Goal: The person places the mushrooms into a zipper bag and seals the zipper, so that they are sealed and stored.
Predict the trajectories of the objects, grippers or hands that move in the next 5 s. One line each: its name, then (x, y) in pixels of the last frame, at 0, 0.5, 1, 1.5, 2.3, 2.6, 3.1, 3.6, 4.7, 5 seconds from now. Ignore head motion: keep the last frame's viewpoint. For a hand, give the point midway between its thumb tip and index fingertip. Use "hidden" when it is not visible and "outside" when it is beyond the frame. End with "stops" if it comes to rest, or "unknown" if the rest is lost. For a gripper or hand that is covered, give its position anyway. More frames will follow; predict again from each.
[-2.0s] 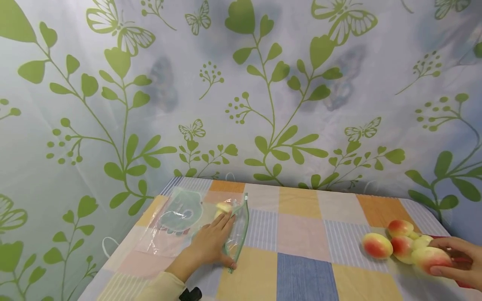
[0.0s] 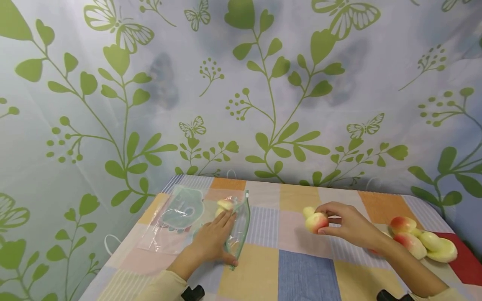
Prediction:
red-capped yellow toy mushroom: (315, 220) (293, 218) (279, 218) (258, 220) (242, 217) (240, 214) (234, 210) (230, 207) (222, 210) (222, 210)
right hand: (322, 226) (299, 223) (283, 222) (264, 225) (245, 222) (243, 219) (239, 219) (241, 216) (242, 219) (246, 217)

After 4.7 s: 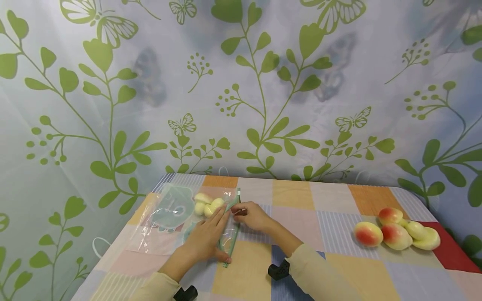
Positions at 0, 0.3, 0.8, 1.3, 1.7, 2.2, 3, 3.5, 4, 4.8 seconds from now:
right hand: (234, 216) (238, 214) (247, 210) (256, 209) (261, 210) (268, 212) (280, 214) (289, 215) (299, 216) (321, 215)

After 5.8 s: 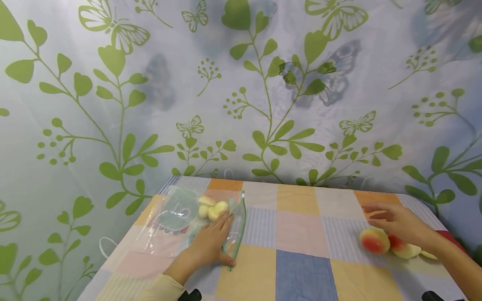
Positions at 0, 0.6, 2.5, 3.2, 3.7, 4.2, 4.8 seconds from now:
red-capped yellow toy mushroom: (429, 252) (429, 252) hidden (446, 230) (422, 219) (393, 216) (372, 218)
right hand: (369, 217) (395, 217) unknown

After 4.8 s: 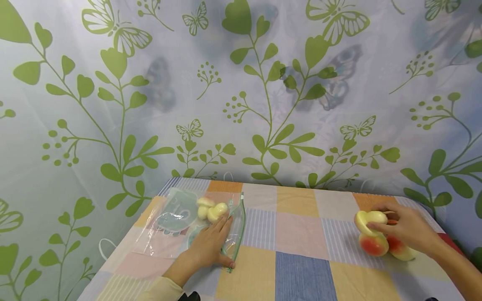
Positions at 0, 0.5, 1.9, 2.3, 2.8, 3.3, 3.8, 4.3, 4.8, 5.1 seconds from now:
red-capped yellow toy mushroom: (371, 222) (349, 223) (302, 219) (284, 216) (267, 217) (254, 216) (241, 220) (237, 216) (228, 211) (224, 211)
right hand: (374, 220) (352, 221) (306, 216) (290, 214) (272, 215) (258, 215) (243, 217) (240, 215) (241, 213) (237, 216)

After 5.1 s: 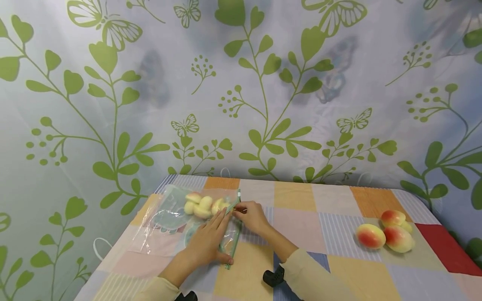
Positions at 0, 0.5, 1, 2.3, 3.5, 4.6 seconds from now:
right hand: (234, 212) (234, 213) (244, 212) (267, 210) (290, 212) (322, 214)

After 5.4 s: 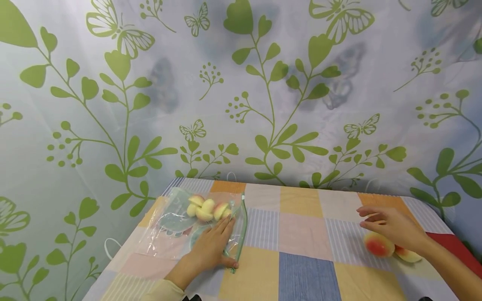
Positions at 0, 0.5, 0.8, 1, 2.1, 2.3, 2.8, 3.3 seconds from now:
red-capped yellow toy mushroom: (408, 253) (408, 253) (408, 253) (408, 253) (410, 252) (413, 253) (423, 246) (416, 231)
right hand: (363, 221) (396, 225) (416, 232) (421, 237) (421, 252) (422, 254) (433, 247) (428, 230)

